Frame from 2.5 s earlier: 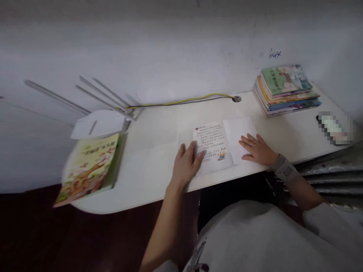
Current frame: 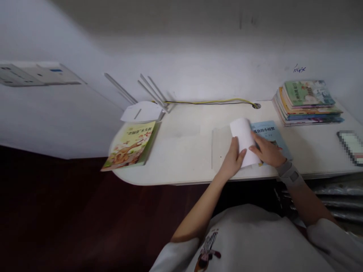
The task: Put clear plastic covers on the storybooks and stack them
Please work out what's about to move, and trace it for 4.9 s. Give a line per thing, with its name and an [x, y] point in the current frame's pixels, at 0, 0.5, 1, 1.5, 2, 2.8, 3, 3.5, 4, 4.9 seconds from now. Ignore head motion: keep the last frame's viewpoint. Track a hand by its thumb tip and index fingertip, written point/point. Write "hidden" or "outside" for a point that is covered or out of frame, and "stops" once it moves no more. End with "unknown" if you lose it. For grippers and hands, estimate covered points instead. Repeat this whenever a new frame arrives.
left hand: [244, 150]/[236, 137] [237, 155]/[228, 143] [243, 158]/[228, 143] [242, 159]/[228, 144] [244, 159]/[228, 144] [244, 158]/[228, 143] [244, 158]/[229, 143] [244, 158]/[230, 143] [243, 158]/[232, 142] [257, 170]/[250, 148]
right hand: [250, 148]/[249, 131] [250, 150]/[247, 139] [242, 151]/[242, 139] [236, 134]/[236, 119] [242, 133]/[243, 128] [242, 134]/[244, 130] [242, 135]/[243, 129] [244, 134]/[244, 130] [241, 136]/[239, 132] [243, 139]/[242, 127]

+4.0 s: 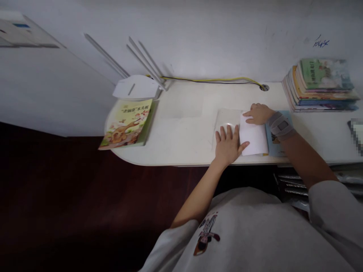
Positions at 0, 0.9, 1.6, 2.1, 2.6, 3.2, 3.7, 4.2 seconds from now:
clear plastic book cover: [229, 128] [228, 130] [227, 132] [227, 132] [226, 133] [225, 132] [241, 132] [267, 133]
left hand: [248, 143]/[236, 126] [262, 156]/[256, 134] [250, 153]/[256, 140] [252, 151]/[258, 139] [265, 161]/[267, 148] [217, 141]/[213, 127] [222, 124]/[214, 111] [281, 136]/[275, 118]
right hand: [246, 121]/[244, 116] [248, 123]/[248, 111] [249, 127]/[247, 114] [251, 124]/[250, 110] [249, 126]/[248, 113] [243, 128]/[246, 115] [251, 120]/[247, 111] [306, 127]/[294, 112]

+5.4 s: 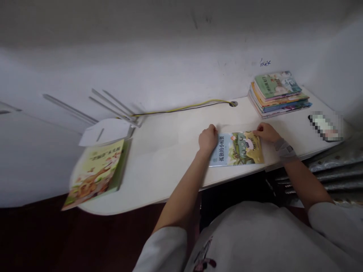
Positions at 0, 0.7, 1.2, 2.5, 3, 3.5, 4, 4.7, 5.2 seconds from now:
blue storybook: [237, 148] [232, 144] [229, 145] stops
clear plastic book cover: [237, 144] [232, 143] [229, 145] stops
left hand: [215, 131]/[215, 131] [226, 140]/[217, 130] [227, 143]/[221, 133] [230, 144]/[224, 133] [212, 140]/[202, 137] [210, 135]/[206, 125] [206, 136]/[204, 136] [208, 134]/[205, 132] [230, 141]/[226, 131]
right hand: [253, 132]/[257, 133] [247, 125]/[243, 122] [223, 138]/[222, 131] [226, 143]/[226, 132] [233, 138]/[234, 129] [234, 133]/[234, 126] [245, 126]/[242, 128] [240, 126]/[243, 126] [224, 132]/[222, 127]

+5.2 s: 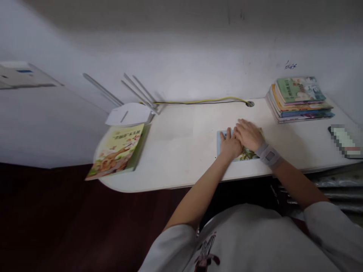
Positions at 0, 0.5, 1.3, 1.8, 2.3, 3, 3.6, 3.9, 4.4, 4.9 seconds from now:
blue storybook: [242, 145] [243, 145] [242, 145] [243, 145] [257, 114] [301, 85] stops
clear plastic book cover: [242, 145] [243, 145] [242, 145] [243, 145] [257, 114] [301, 85] stops
clear plastic book cover: [174, 122] [174, 122] [174, 122] [174, 122] [174, 122] [174, 122] [174, 122] [174, 122] [174, 124] [232, 112]
left hand: [243, 141]/[240, 130] [243, 139]/[238, 129] [225, 128]/[223, 132] [222, 149]/[219, 149] [234, 121]/[230, 118] [279, 91]/[276, 88] [267, 101]/[264, 95] [201, 127]/[197, 121] [178, 130]/[181, 133] [236, 136]/[224, 114]
right hand: [239, 131]/[237, 125] [246, 138]/[246, 128] [248, 139]/[248, 129] [247, 138]/[247, 129] [267, 123]/[262, 119] [259, 129]/[257, 131] [264, 128]/[259, 130] [264, 129]/[260, 131] [265, 131]/[263, 130] [244, 144]/[249, 126]

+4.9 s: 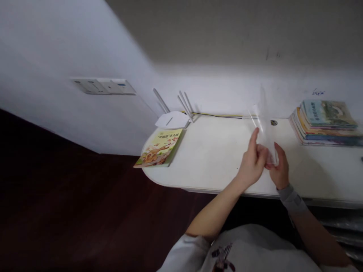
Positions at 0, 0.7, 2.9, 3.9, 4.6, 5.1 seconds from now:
yellow-green storybook: [160, 147] [160, 147] [242, 130] [243, 152] [249, 156] [247, 159]
clear plastic book cover: [262, 128] [256, 154] [253, 161] hidden [250, 162] [250, 161]
left hand: [265, 150]/[256, 129] [247, 155]/[250, 144] [207, 124]/[208, 128] [235, 157]/[231, 144] [271, 174]/[278, 166] [269, 173]/[277, 167]
right hand: [268, 159]/[274, 143] [269, 166]/[269, 155] [264, 174]/[264, 161] unknown

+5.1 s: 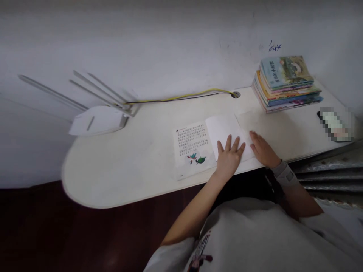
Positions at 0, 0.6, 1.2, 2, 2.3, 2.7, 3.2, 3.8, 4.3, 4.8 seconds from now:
yellow-green storybook: [210, 146] [213, 146] [216, 148] [218, 145] [217, 146] [220, 145] [222, 143] stops
left hand: [238, 153]/[246, 145] [242, 153]/[249, 144] [246, 158]/[251, 148] [204, 144]/[198, 133] [191, 148]/[185, 138] [193, 149]/[185, 138] [196, 150]/[187, 138] [196, 149]/[192, 142] [197, 150]/[195, 145] [195, 150]/[196, 146]
right hand: [252, 145]/[248, 130] [254, 143]/[250, 129] [251, 143]/[250, 131] [253, 143]/[251, 133] [231, 156]/[228, 143] [232, 156]/[230, 142] [235, 155]/[234, 140] [237, 155]/[235, 140] [239, 155]/[236, 140] [225, 162]/[226, 144]

